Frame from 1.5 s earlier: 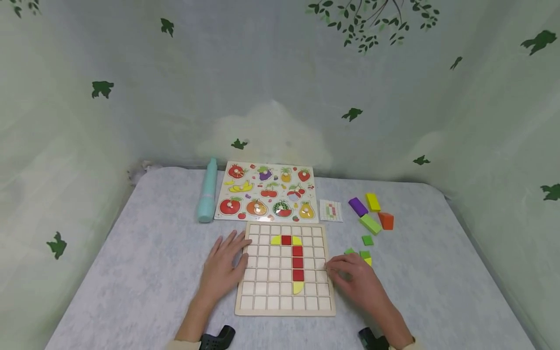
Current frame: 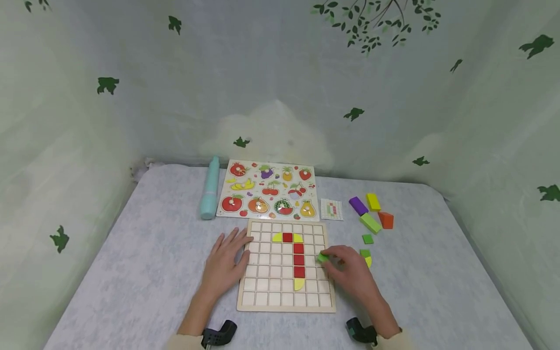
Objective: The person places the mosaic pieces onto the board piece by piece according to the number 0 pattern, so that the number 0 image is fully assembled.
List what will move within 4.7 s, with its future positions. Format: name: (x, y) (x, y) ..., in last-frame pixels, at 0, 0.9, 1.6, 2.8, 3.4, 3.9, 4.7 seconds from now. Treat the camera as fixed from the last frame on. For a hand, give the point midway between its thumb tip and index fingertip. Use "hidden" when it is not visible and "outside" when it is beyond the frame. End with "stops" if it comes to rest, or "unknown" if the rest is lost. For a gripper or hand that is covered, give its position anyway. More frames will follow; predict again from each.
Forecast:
green square mosaic tile: (322, 258) (288, 285) stops
yellow quarter-circle mosaic tile: (368, 262) (368, 262) (368, 262) (371, 266) (371, 275) (368, 274) (318, 277)
right hand: (313, 260) (279, 289) (299, 277) (356, 266) (361, 276) (357, 276) (307, 277)

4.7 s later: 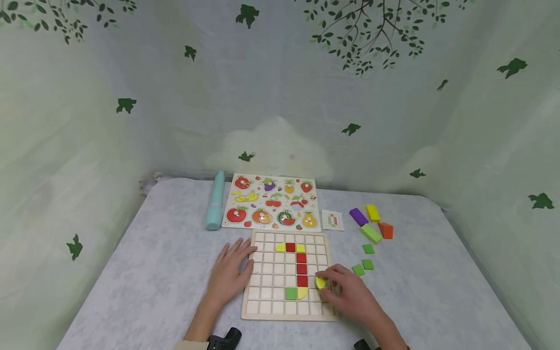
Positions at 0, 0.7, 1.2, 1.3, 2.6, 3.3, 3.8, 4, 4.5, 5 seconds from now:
yellow quarter-circle mosaic tile: (320, 283) (283, 292) stops
green square mosaic tile: (358, 269) (358, 269) (358, 269) (358, 269) (358, 269) (358, 270) (357, 270) (359, 269) (355, 267) (335, 266)
right hand: (309, 283) (273, 293) (269, 294) (269, 294) (284, 284) (332, 266) (343, 267) (345, 267) (344, 268) (321, 266)

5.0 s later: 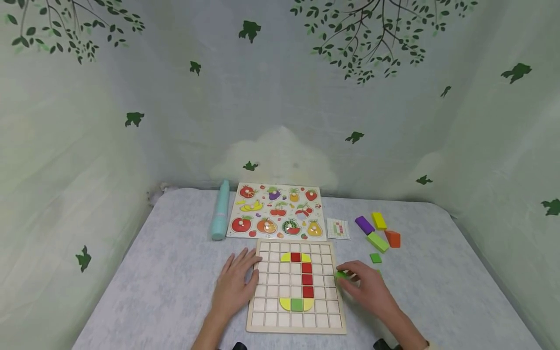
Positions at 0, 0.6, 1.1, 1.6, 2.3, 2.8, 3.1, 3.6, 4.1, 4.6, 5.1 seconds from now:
green square mosaic tile: (341, 275) (297, 284) (285, 289) stops
right hand: (327, 275) (286, 283) (271, 290) (273, 291) (309, 276) (342, 275) (360, 272) (366, 270) (364, 270) (362, 272) (359, 270)

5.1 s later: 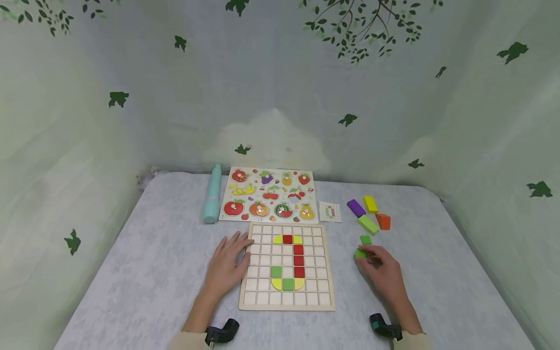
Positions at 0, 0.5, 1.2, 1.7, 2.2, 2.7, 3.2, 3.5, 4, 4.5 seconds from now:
green square mosaic tile: (361, 254) (340, 249) (308, 249) (283, 257) (276, 260) stops
green square mosaic tile: (366, 240) (366, 240) (366, 240) (366, 240) (366, 240) (366, 240) (366, 240) (366, 240) (365, 241) (347, 238)
right hand: (350, 253) (329, 248) (296, 249) (272, 258) (265, 264) (283, 254) (327, 246) (350, 242) (353, 245) (336, 239)

